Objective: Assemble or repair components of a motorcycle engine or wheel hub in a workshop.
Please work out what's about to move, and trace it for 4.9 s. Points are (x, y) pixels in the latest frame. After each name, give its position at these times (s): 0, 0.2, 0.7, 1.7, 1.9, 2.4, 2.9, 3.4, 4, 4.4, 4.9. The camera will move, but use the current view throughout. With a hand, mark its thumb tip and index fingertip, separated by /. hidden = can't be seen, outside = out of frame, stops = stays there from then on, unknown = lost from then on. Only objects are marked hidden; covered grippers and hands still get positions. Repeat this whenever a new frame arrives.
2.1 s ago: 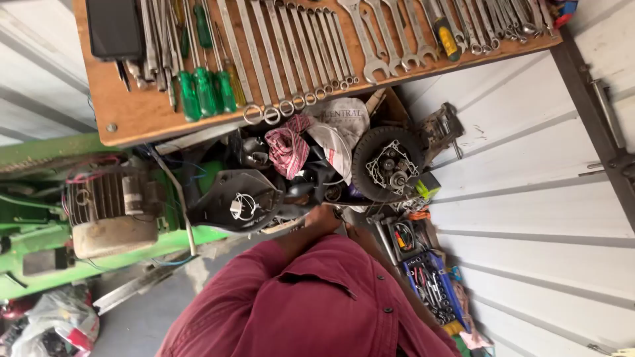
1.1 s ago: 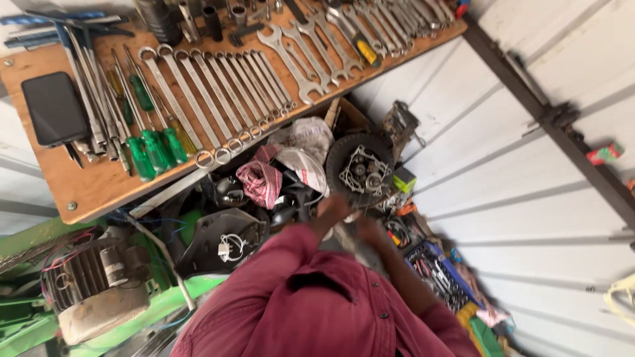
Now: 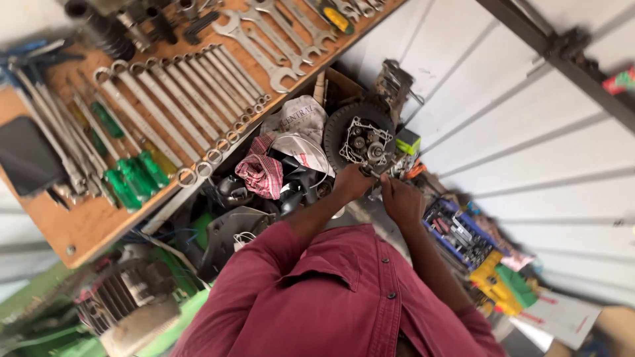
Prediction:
black cylindrical puller body: (365, 172) (362, 177) (384, 231) (360, 192) (377, 214) hidden hidden hidden (369, 194) (368, 202) (367, 210)
T-handle puller screw: (378, 178) (379, 185) (396, 218) (374, 187) (385, 192) hidden hidden hidden (378, 187) (374, 189) (368, 192)
left hand: (377, 179)/(369, 175) (375, 185)/(367, 186) (397, 249)/(391, 242) (375, 194)/(375, 194) (381, 218)/(375, 210) (365, 206)/(372, 192) (356, 199)/(361, 186) (394, 197)/(395, 186) (385, 203)/(383, 187) (374, 211)/(370, 205) (372, 219)/(368, 213)
right hand: (382, 177)/(387, 187) (390, 177)/(391, 187) (408, 172)/(408, 189) (391, 181)/(379, 182) (383, 184)/(371, 190) (359, 202)/(355, 195) (350, 201)/(350, 194) (381, 199)/(383, 193) (401, 178)/(380, 176) (355, 197)/(355, 195) (361, 194)/(361, 190)

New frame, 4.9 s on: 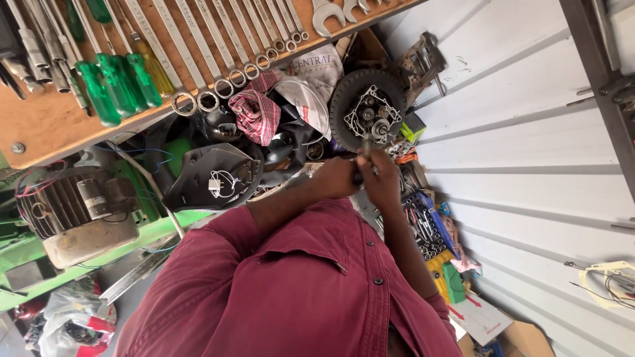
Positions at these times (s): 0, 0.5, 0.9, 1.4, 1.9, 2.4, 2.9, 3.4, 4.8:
black cylindrical puller body: (357, 177) (359, 183) (357, 171) (357, 185) (348, 175) (341, 165) (348, 175) (349, 178) (400, 215)
T-handle puller screw: (368, 159) (369, 180) (369, 179) (370, 186) (382, 182) (385, 180) (378, 182) (378, 182) (430, 222)
left hand: (360, 187)/(357, 179) (359, 195)/(361, 180) (363, 183)/(356, 186) (359, 198)/(367, 183) (358, 189)/(350, 175) (354, 182)/(340, 166) (354, 154)/(352, 168) (354, 159)/(352, 178) (406, 201)/(403, 212)
right hand: (361, 159)/(360, 154) (382, 161)/(370, 168) (360, 175)/(361, 173) (390, 164)/(377, 176) (416, 166)/(405, 174) (412, 168)/(397, 175) (401, 173)/(392, 175) (403, 177)/(393, 179) (459, 214)/(451, 219)

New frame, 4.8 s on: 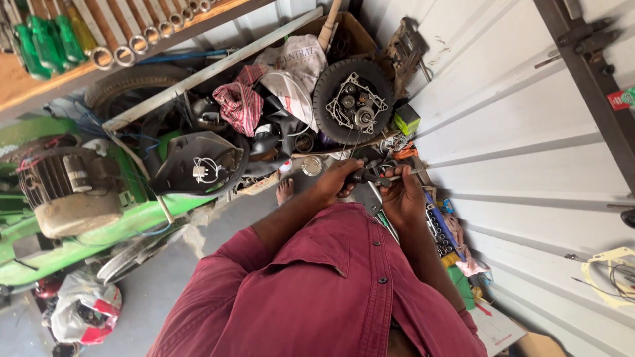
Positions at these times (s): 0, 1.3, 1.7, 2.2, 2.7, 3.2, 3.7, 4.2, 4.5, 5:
black cylindrical puller body: (355, 176) (356, 173) (352, 171) (357, 171) (354, 169) (354, 168) (358, 158) (361, 158) (354, 153) (351, 153)
T-handle puller screw: (381, 178) (384, 172) (386, 169) (384, 173) (399, 172) (380, 177) (390, 172) (384, 176) (384, 174) (376, 177)
left hand: (359, 160)/(358, 173) (371, 186)/(373, 172) (367, 182)/(367, 171) (368, 183)/(368, 176) (357, 145)/(365, 161) (356, 147)/(362, 162) (363, 142)/(366, 151) (371, 145)/(370, 151) (361, 136)/(364, 143) (355, 132)/(355, 146)
right hand: (409, 168)/(401, 173) (414, 163)/(402, 164) (422, 163)/(413, 156) (384, 181)/(390, 163) (397, 178)/(400, 167) (382, 184)/(383, 175) (383, 179)/(401, 161) (392, 175)/(386, 187) (403, 179)/(375, 201) (397, 187)/(356, 185)

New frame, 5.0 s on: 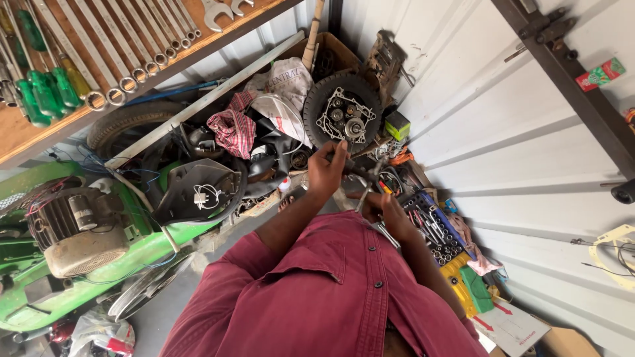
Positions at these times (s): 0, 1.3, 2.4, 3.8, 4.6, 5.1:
black cylindrical puller body: (342, 165) (342, 164) (341, 163) (343, 174) (352, 180) (346, 179)
T-handle puller screw: (368, 185) (369, 182) (375, 172) (367, 169) (373, 188) (368, 182)
left hand: (344, 144)/(345, 157) (343, 144)/(343, 157) (356, 156)/(350, 141) (349, 182)/(343, 173) (355, 178)/(355, 172) (345, 180)/(343, 174)
right hand: (389, 194)/(350, 195) (383, 196)/(374, 198) (375, 178)/(367, 175) (379, 185)/(375, 165) (378, 178)/(373, 192) (371, 188)/(368, 175)

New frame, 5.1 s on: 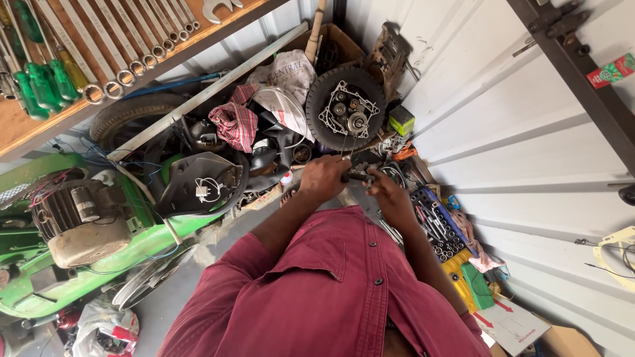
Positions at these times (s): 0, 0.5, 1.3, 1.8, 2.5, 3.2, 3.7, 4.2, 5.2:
right hand: (373, 185)/(370, 172) (375, 177)/(384, 170) (381, 180)/(378, 166) (366, 182)/(368, 192) (384, 173)/(368, 163) (378, 179)/(365, 202) (392, 168)/(363, 168) (376, 175)/(355, 190) (388, 169)/(363, 165)

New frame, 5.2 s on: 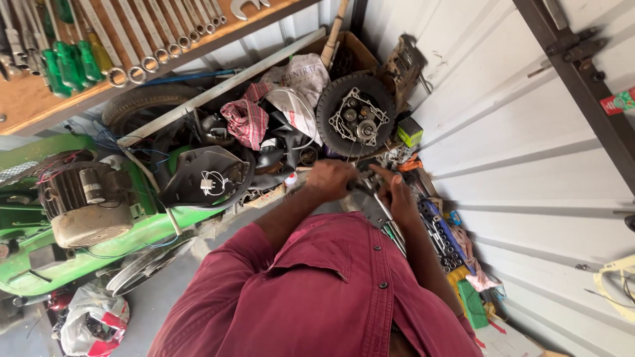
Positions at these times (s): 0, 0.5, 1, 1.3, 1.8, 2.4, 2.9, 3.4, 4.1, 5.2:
black cylindrical puller body: (353, 181) (354, 171) (354, 180) (355, 175) (356, 178) (355, 173) (353, 177) (359, 180) (352, 163) (366, 196)
T-handle puller screw: (371, 186) (374, 172) (373, 186) (378, 179) (377, 186) (380, 179) (376, 180) (379, 187) (372, 169) (380, 194)
left hand: (355, 187)/(350, 183) (359, 172)/(355, 168) (356, 190)/(354, 177) (357, 175)/(355, 169) (362, 184)/(356, 174) (353, 167)/(352, 166) (352, 180)/(352, 173) (367, 182)/(363, 175) (357, 166)/(352, 161) (380, 207)/(384, 196)
right hand: (399, 175)/(373, 169) (390, 179)/(384, 203) (395, 175)/(372, 168) (388, 181)/(385, 207) (403, 173)/(379, 165) (394, 176)/(362, 183) (371, 184)/(378, 170) (396, 163)/(387, 178) (367, 191)/(379, 192) (403, 165)/(397, 177)

